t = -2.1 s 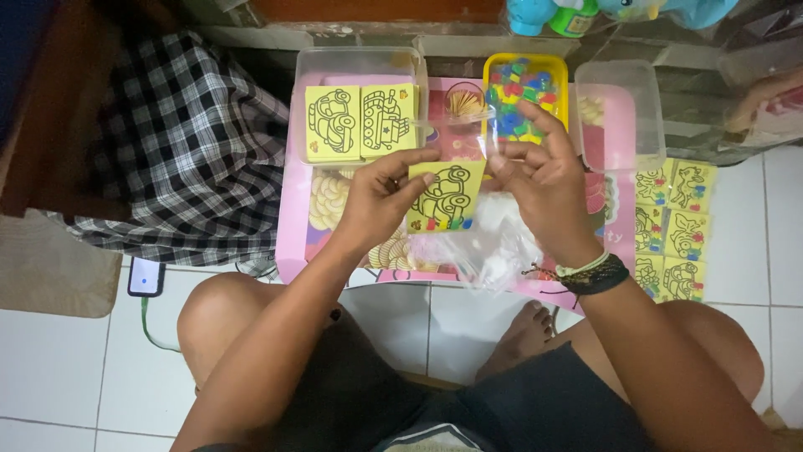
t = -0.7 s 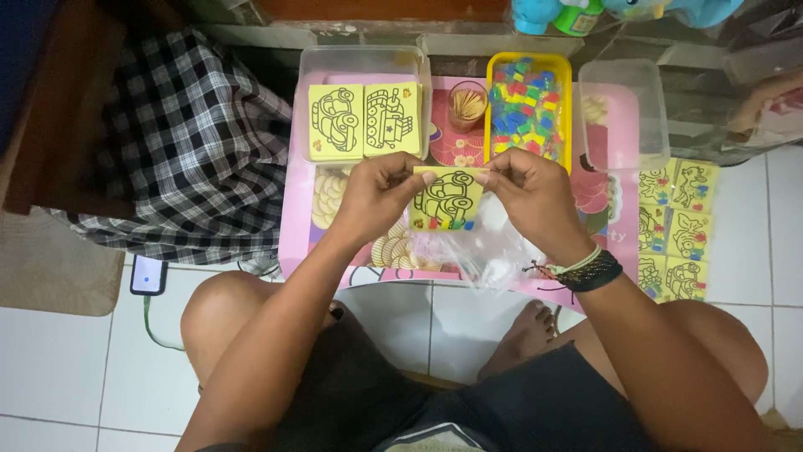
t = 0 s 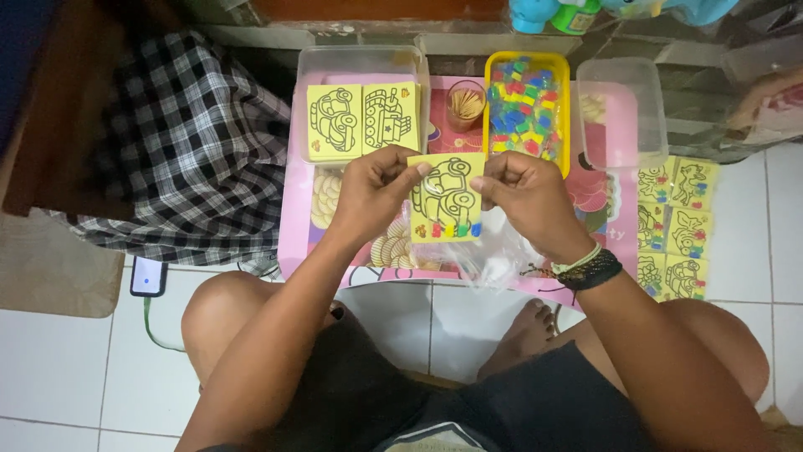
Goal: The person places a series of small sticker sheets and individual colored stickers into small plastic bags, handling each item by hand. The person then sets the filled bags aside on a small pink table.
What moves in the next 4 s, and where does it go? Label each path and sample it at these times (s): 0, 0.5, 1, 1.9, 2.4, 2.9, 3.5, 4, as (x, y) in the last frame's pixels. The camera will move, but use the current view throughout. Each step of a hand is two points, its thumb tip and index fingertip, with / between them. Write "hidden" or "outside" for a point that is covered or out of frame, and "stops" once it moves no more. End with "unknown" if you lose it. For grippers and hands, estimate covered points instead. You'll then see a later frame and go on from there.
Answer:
bagged yellow car picture card: (445, 197) (471, 181) outside (648, 206) (622, 212) (655, 222) stops
left hand: (431, 177)/(431, 169) (443, 174)/(440, 160) (428, 171)/(432, 158) (405, 175)/(409, 167) (402, 177)/(404, 168) (416, 180)/(420, 167) (419, 163)/(423, 164) (386, 178)/(391, 175)
right hand: (478, 176)/(483, 174) (496, 185)/(501, 177) outside (647, 217)/(650, 213) (629, 220)/(630, 220) (664, 213)/(668, 218) (512, 222)/(519, 206) (520, 208)/(525, 204)

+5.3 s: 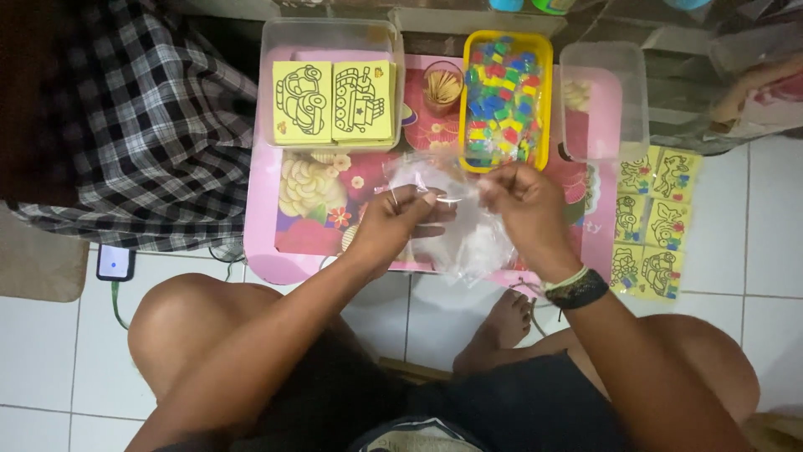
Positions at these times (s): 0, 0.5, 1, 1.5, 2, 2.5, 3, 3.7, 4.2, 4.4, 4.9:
yellow tank picture card: (361, 99) (361, 99) (361, 99) (361, 99) (361, 99) (361, 99) (361, 99) (365, 95) (377, 98) (376, 94) (435, 80)
small clear plastic bag: (442, 201) (460, 226) (450, 219) (466, 217) (453, 209) (448, 214) (436, 205) (279, 145) (278, 148) (284, 150) (307, 158)
left hand: (434, 196)/(441, 203) (424, 187)/(437, 181) (421, 201)/(404, 178) (434, 188)/(430, 178) (436, 201)/(441, 190) (442, 213)/(448, 200) (431, 214)/(441, 204) (274, 113)/(272, 97) (262, 109)/(263, 89) (264, 109)/(265, 89) (311, 124)/(310, 114)
right hand: (484, 185)/(485, 180) (492, 213)/(486, 209) (486, 207)/(478, 210) (503, 183)/(494, 180) (468, 191)/(476, 164) (454, 219)/(454, 194) (454, 195)/(451, 188) (383, 115)/(382, 55) (397, 76)/(395, 64) (396, 61)/(395, 52) (503, 74)/(513, 72)

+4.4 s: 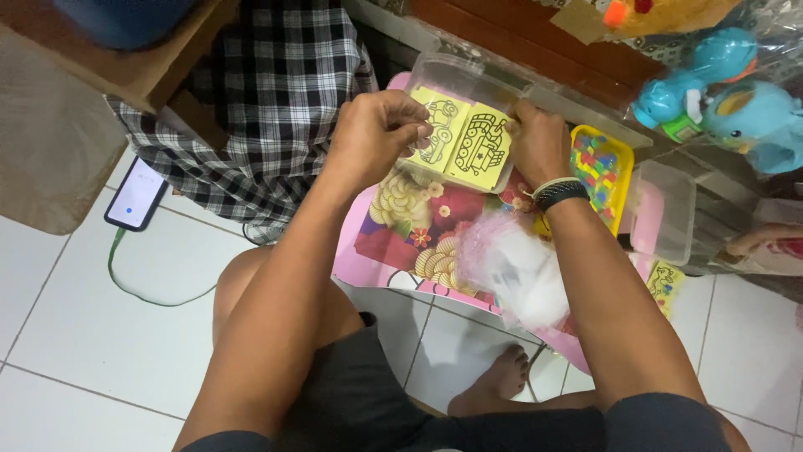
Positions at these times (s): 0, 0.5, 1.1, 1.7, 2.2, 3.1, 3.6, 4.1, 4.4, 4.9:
yellow tank picture card: (482, 146) (585, 167) (629, 197) (614, 229) (551, 253) (536, 270) (524, 262) (523, 272) (524, 270) (504, 230)
small clear plastic bag: (420, 173) (442, 188) (519, 261) (524, 271) (532, 267) (538, 263) (528, 255) (526, 264) (525, 262) (512, 218)
left hand: (421, 133)/(430, 117) (460, 162)/(461, 153) (523, 257)/(528, 249) (525, 268)/(531, 257) (517, 270)/(516, 260) (530, 262)/(523, 254) (525, 264)/(529, 246) (525, 267)/(532, 250) (517, 270)/(503, 262) (504, 234)/(492, 233)
right hand: (507, 125)/(508, 117) (635, 181)/(646, 183) (665, 225)/(669, 231) (654, 242)/(655, 246) (594, 252)/(598, 259) (587, 258)/(597, 256) (561, 270)/(576, 257) (556, 262)/(558, 260) (557, 262)/(557, 258) (591, 221)/(590, 210)

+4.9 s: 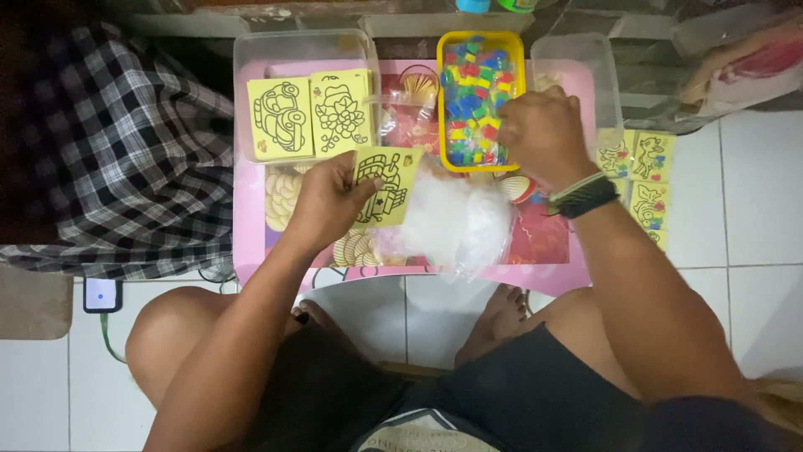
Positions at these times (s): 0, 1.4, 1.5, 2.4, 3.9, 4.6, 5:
yellow tank picture card: (384, 186) (367, 179) (367, 179) (370, 179) (418, 192) (327, 138) (323, 134)
small clear plastic bag: (389, 169) (370, 162) (369, 162) (373, 161) (420, 185) (329, 124) (323, 117)
strip of colored packets: hidden (482, 113) (482, 111) (497, 111) (429, 173) (337, 145) (327, 140)
left hand: (389, 189)/(376, 193) (364, 182)/(360, 182) (362, 182)/(359, 183) (367, 182)/(362, 183) (413, 201)/(404, 202) (323, 142)/(317, 134) (315, 138)/(307, 128)
right hand: (501, 130)/(498, 117) (496, 112)/(487, 106) (493, 118)/(488, 98) (507, 94)/(496, 89) (441, 162)/(436, 157) (452, 82)/(440, 75) (428, 83)/(431, 78)

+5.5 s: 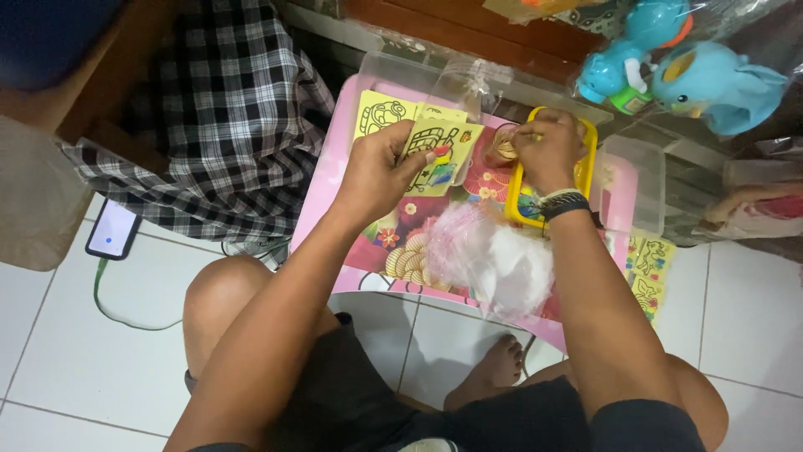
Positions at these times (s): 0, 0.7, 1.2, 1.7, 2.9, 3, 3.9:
yellow tank picture card: (439, 157) (480, 201) (504, 223) (505, 230) stops
small clear plastic bag: (447, 141) (487, 191) (511, 216) (509, 225) stops
strip of colored packets: (440, 166) (477, 208) (491, 233) (510, 245) (515, 249) (515, 251) (495, 255)
wooden toothpick: (518, 139) (577, 181) (545, 211) hidden hidden hidden hidden
left hand: (428, 158)/(428, 147) (466, 209)/(462, 198) (485, 228)/(483, 221) (498, 242)/(501, 231) (498, 239)/(505, 221) (494, 238)/(501, 223) (499, 220)/(492, 232)
right hand: (518, 136)/(517, 133) (582, 184)/(587, 178) (553, 211)/(549, 210) (542, 211)/(542, 204) (535, 218)/(534, 205) (535, 218)/(529, 208) (536, 222)/(544, 194)

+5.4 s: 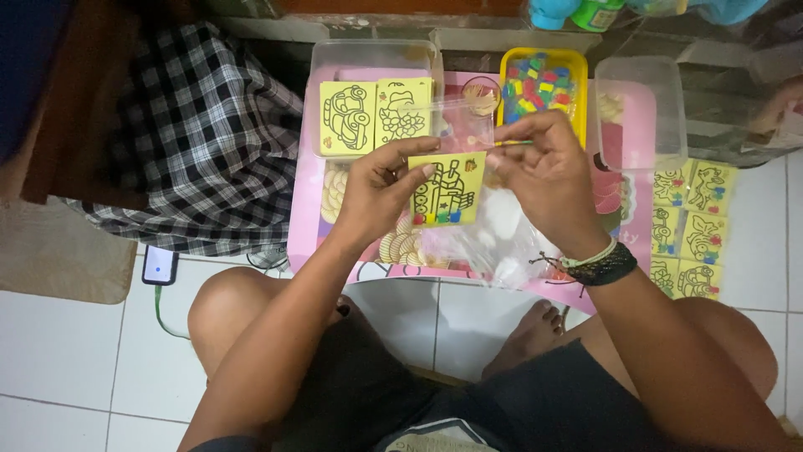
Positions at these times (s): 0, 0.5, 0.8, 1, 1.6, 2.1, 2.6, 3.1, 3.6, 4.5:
yellow tank picture card: (445, 188) (444, 187) (444, 188) (449, 185) (516, 154) outside (653, 164) (596, 157) (645, 159) hidden
small clear plastic bag: (448, 176) (446, 182) (444, 188) (449, 185) (516, 154) outside (653, 164) (596, 157) (645, 159) hidden
strip of colored packets: (438, 217) (437, 210) (437, 212) (440, 209) (530, 190) (782, 281) (641, 182) hidden hidden hidden
left hand: (432, 172)/(435, 139) (434, 177)/(442, 152) (426, 172)/(422, 169) (428, 182)/(429, 174) (428, 171)/(427, 159) (393, 174)/(395, 167) (412, 169)/(417, 160) (407, 169)/(410, 159) (422, 163)/(423, 157) (394, 161)/(401, 155)
right hand: (489, 158)/(511, 128) (475, 174)/(474, 153) (471, 171)/(480, 169) (482, 163)/(482, 164) (555, 152)/(561, 145) outside (670, 170)/(675, 171) (613, 156)/(623, 158) (707, 161)/(702, 157) (513, 219)/(534, 203)

